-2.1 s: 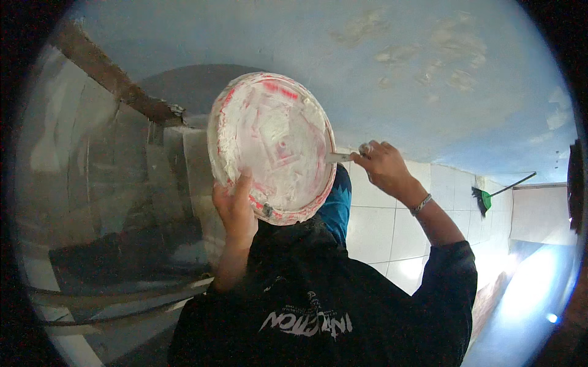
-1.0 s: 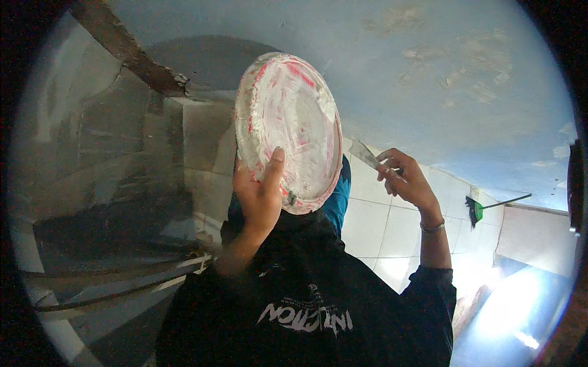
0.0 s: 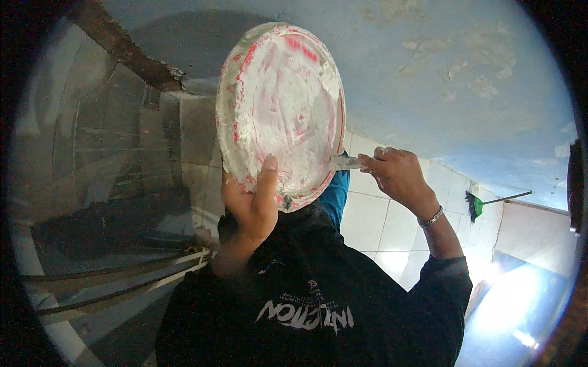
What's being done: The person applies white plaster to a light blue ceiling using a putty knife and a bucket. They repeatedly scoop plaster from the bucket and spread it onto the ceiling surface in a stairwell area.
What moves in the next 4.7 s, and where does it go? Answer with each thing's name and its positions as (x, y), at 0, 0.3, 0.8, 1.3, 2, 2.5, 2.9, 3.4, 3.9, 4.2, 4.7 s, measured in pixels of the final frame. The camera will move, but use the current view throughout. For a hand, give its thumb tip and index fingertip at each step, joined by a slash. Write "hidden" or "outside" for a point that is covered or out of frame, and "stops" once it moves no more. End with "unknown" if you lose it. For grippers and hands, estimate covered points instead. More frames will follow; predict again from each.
round red plaster-covered bucket lid: (281, 117) (280, 118) (283, 124) (284, 124) (289, 131) (285, 130) (281, 128) (247, 109) (238, 94) stops
metal putty knife: (357, 163) (361, 141) (363, 145) (378, 123) (381, 126) (377, 123) (378, 117) (379, 122) (381, 151) (379, 147) (373, 144)
left hand: (271, 162)/(245, 136) (272, 161)/(247, 135) (266, 159)/(243, 133) (261, 152)/(240, 132) (256, 149)/(240, 125) (253, 148)/(237, 127) (245, 146)/(232, 126) (195, 129)/(193, 118) (183, 103)/(186, 96) (186, 96)/(190, 89) (187, 97)/(189, 89)
right hand: (369, 170)/(364, 158) (371, 149)/(367, 136) (377, 151)/(369, 140) (389, 132)/(384, 116) (383, 134)/(381, 118) (384, 134)/(379, 119) (381, 126)/(380, 111) (381, 134)/(383, 122) (381, 159)/(385, 151) (379, 155)/(382, 146) (371, 154)/(375, 146)

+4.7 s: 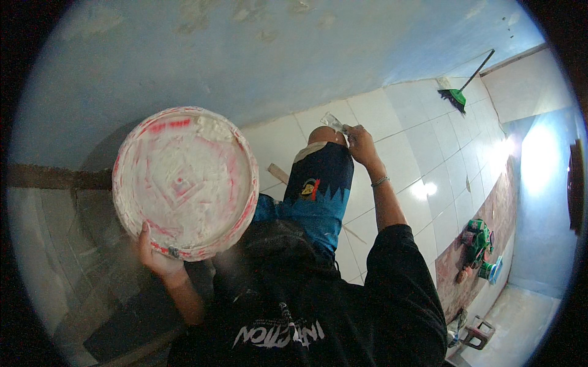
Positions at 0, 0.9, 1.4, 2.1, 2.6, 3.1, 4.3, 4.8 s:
round red plaster-covered bucket lid: (186, 183) (187, 184) (190, 185) (204, 175) (210, 175) (211, 170) (182, 192) (191, 185)
metal putty knife: (341, 128) (339, 138) (340, 132) (293, 131) (308, 123) (293, 100) (293, 162) (297, 124)
left hand: (143, 227)/(140, 214) (142, 229)/(140, 217) (148, 229)/(152, 217) (163, 216)/(158, 198) (171, 221)/(166, 204) (171, 221)/(167, 205) (164, 214)/(153, 200) (166, 217)/(156, 203)
right hand: (346, 138)/(344, 128) (351, 149)/(344, 133) (346, 148)/(344, 135) (315, 136)/(295, 127) (334, 123)/(312, 119) (316, 103)/(298, 97) (320, 155)/(302, 158) (304, 123)/(307, 130)

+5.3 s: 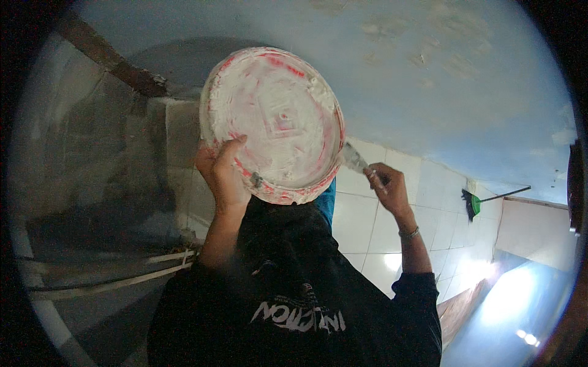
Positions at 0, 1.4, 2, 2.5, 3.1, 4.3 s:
round red plaster-covered bucket lid: (273, 126) (252, 139) (252, 139) (259, 148) (252, 143) (251, 141)
metal putty knife: (364, 168) (372, 105) (382, 66) (364, 45) (361, 31) (366, 48)
left hand: (235, 138)/(227, 123) (215, 169)/(204, 162) (209, 172)/(204, 160) (217, 186)/(204, 168) (211, 171)/(198, 156) (216, 177)/(194, 167)
right hand: (367, 171)/(368, 171) (388, 114)/(370, 109) (386, 84)/(384, 66) (381, 72)/(375, 52) (365, 54)/(364, 36) (364, 64)/(367, 51)

